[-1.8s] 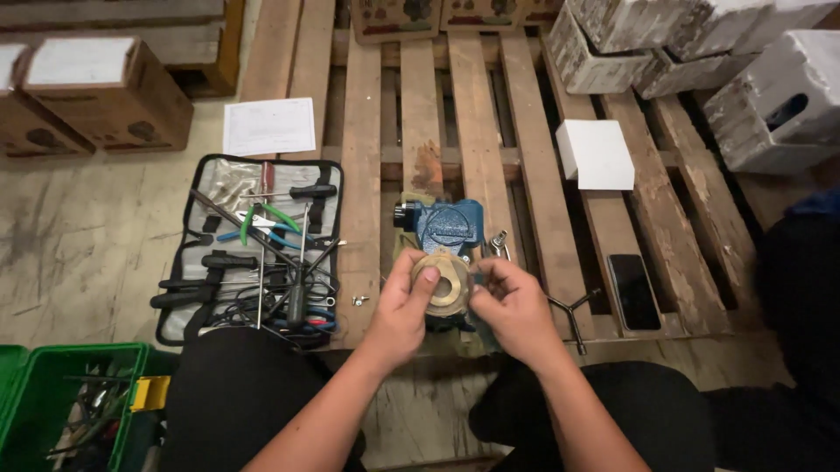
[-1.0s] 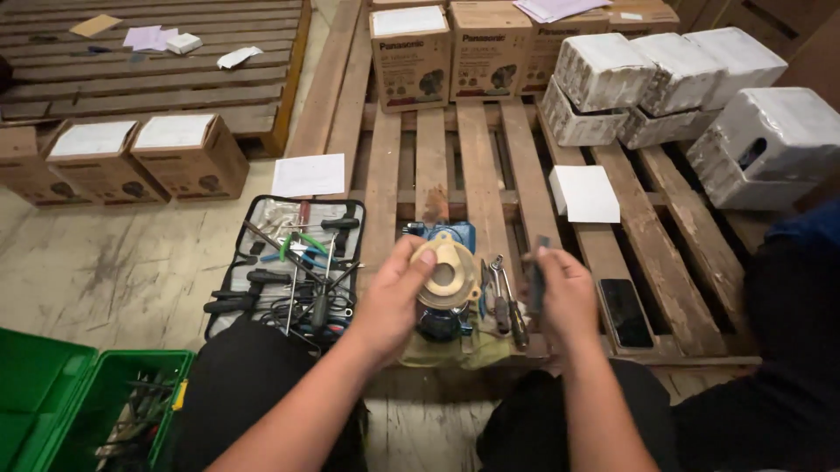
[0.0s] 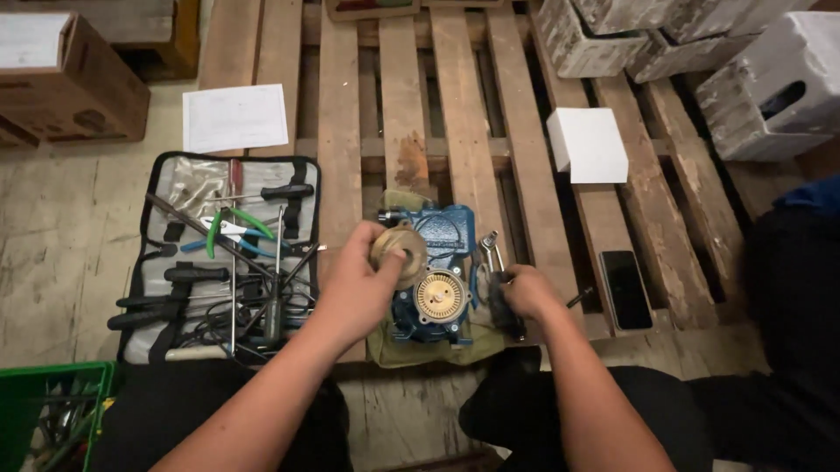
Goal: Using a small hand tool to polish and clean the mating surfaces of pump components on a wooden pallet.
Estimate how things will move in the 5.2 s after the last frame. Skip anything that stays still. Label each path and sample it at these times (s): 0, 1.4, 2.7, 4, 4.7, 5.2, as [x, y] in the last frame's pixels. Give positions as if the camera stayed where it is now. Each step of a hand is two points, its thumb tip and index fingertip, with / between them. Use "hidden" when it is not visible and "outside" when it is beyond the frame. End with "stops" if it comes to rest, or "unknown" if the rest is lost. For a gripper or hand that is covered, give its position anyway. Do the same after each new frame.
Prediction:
round brass pump cover: [400, 256] [381, 252] [188, 190] [257, 199] [384, 271] [360, 246]
folded gray sandpaper: [500, 296] [500, 252] hidden hidden hidden hidden
small silver bolts: hidden hidden [329, 309] [321, 375] hidden hidden
left hand: [409, 254]/[403, 245] [377, 250]/[377, 236] [167, 178]/[163, 174] [251, 183]/[249, 186] [371, 268]/[376, 243] [354, 235]/[357, 224]
right hand: [503, 290]/[503, 282] [510, 264]/[514, 252] [326, 314]/[335, 300] [317, 367]/[321, 361] [479, 279]/[474, 274] [427, 304]/[430, 296]

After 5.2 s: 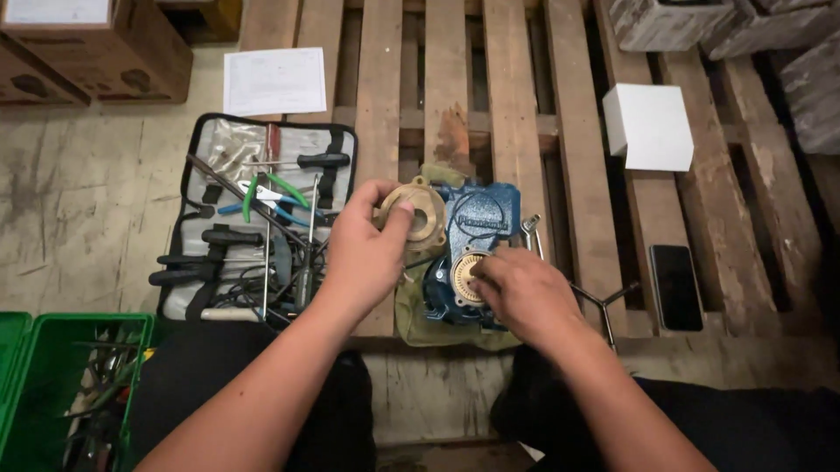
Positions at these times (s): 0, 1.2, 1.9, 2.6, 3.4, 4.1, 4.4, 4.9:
round brass pump cover: [413, 219] [463, 248] [424, 230] [452, 244] [445, 246] [452, 236] stops
left hand: [408, 206]/[410, 195] [455, 240]/[460, 220] [400, 227]/[419, 211] [403, 202]/[454, 209] [419, 222]/[450, 215] [418, 222]/[446, 199] [422, 230]/[448, 200] [425, 242]/[447, 202]
right hand: [477, 285]/[480, 276] [487, 280]/[497, 255] [499, 208]/[523, 216] [529, 233]/[521, 240] [483, 248]/[486, 261] [491, 251]/[465, 247] [484, 260]/[462, 239] [480, 267]/[466, 230]

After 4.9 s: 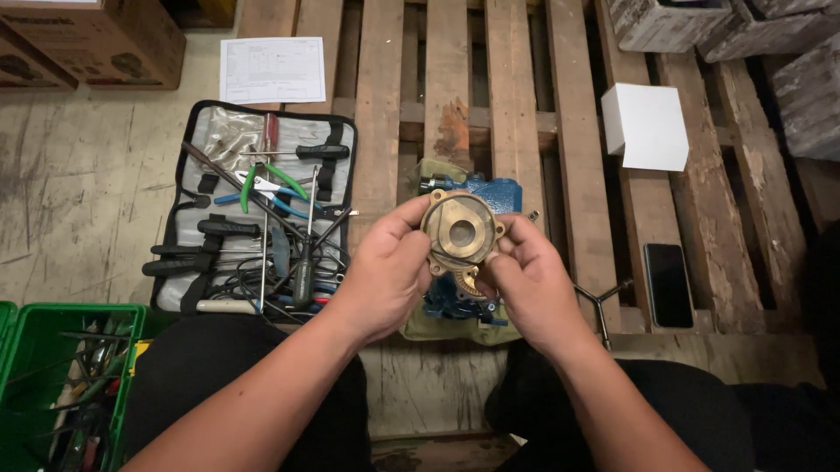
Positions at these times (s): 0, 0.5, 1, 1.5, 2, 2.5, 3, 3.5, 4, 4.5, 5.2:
round brass pump cover: [462, 231] [464, 231] [469, 226] [484, 237] [485, 257] [486, 264] [497, 268] [489, 269] stops
left hand: [432, 235]/[455, 195] [433, 247]/[455, 197] [434, 255]/[458, 192] [487, 234]/[477, 200] [468, 249]/[500, 220] [458, 247]/[490, 222] [456, 263]/[452, 240] [451, 285]/[446, 252] [473, 309]/[480, 235] [473, 306]/[478, 236] [479, 304]/[478, 237]
right hand: [487, 260]/[473, 224] [480, 267]/[476, 224] [497, 260]/[487, 224] [486, 266]/[488, 251] [520, 263]/[511, 261] [527, 262]/[510, 261] [518, 256]/[519, 262] [505, 252]/[511, 261] [497, 256]/[508, 253] [524, 285]/[527, 276] [521, 286]/[518, 267]

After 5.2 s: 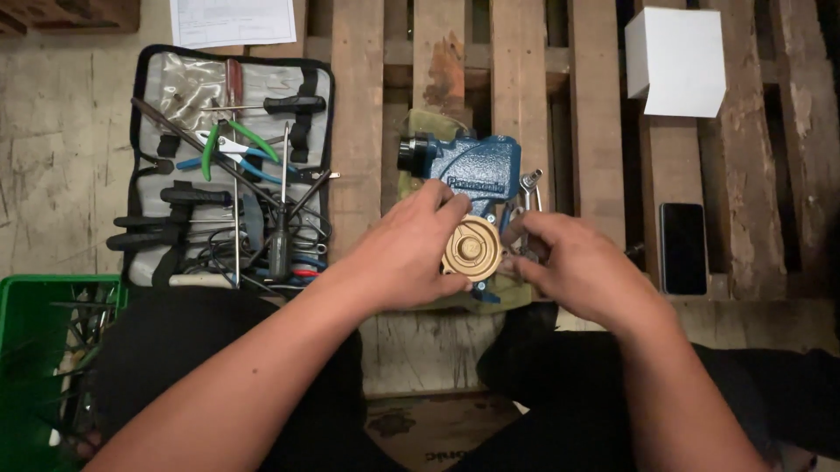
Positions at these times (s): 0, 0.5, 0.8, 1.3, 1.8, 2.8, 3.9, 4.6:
small silver bolts: hidden hidden hidden hidden hidden hidden [472, 166] [476, 190]
left hand: [463, 286]/[464, 208] [461, 290]/[463, 209] [461, 292]/[465, 206] [462, 293]/[466, 209] [464, 297]/[474, 219] [467, 292]/[487, 222] [443, 185]/[456, 146] [466, 198]/[463, 184]
right hand: [512, 264]/[510, 242] [512, 271]/[514, 246] [514, 265]/[518, 251] [516, 265]/[516, 249] [513, 264]/[514, 246] [531, 270]/[521, 245] [483, 152]/[455, 144] [482, 191]/[461, 159]

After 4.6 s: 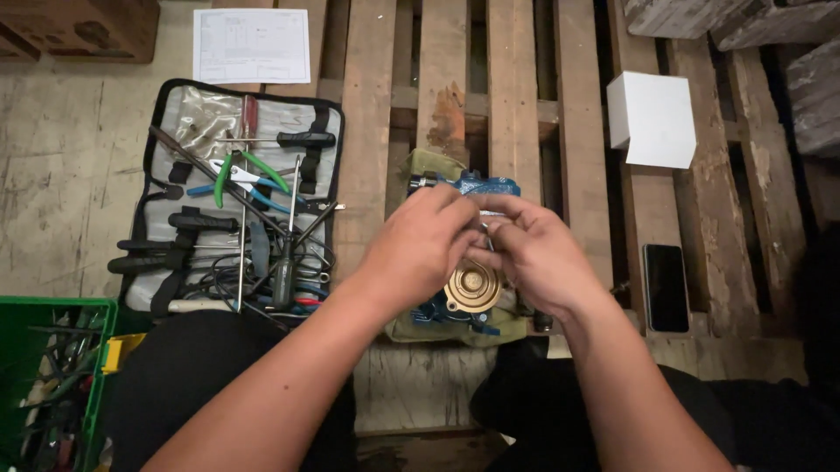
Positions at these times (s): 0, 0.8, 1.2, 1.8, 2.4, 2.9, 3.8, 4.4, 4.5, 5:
left hand: [475, 235]/[472, 222] [477, 233]/[476, 225] [471, 240]/[471, 233] [464, 238]/[473, 231] [461, 244]/[472, 240] [463, 245]/[477, 237] [463, 248]/[477, 246] stops
right hand: [489, 230]/[469, 200] [496, 227]/[477, 203] [491, 227]/[473, 203] [529, 263]/[525, 265] [535, 277]/[535, 284] [534, 284]/[530, 275] [510, 294]/[507, 281] [515, 301]/[506, 288] [516, 300]/[507, 289] [507, 293]/[510, 282]

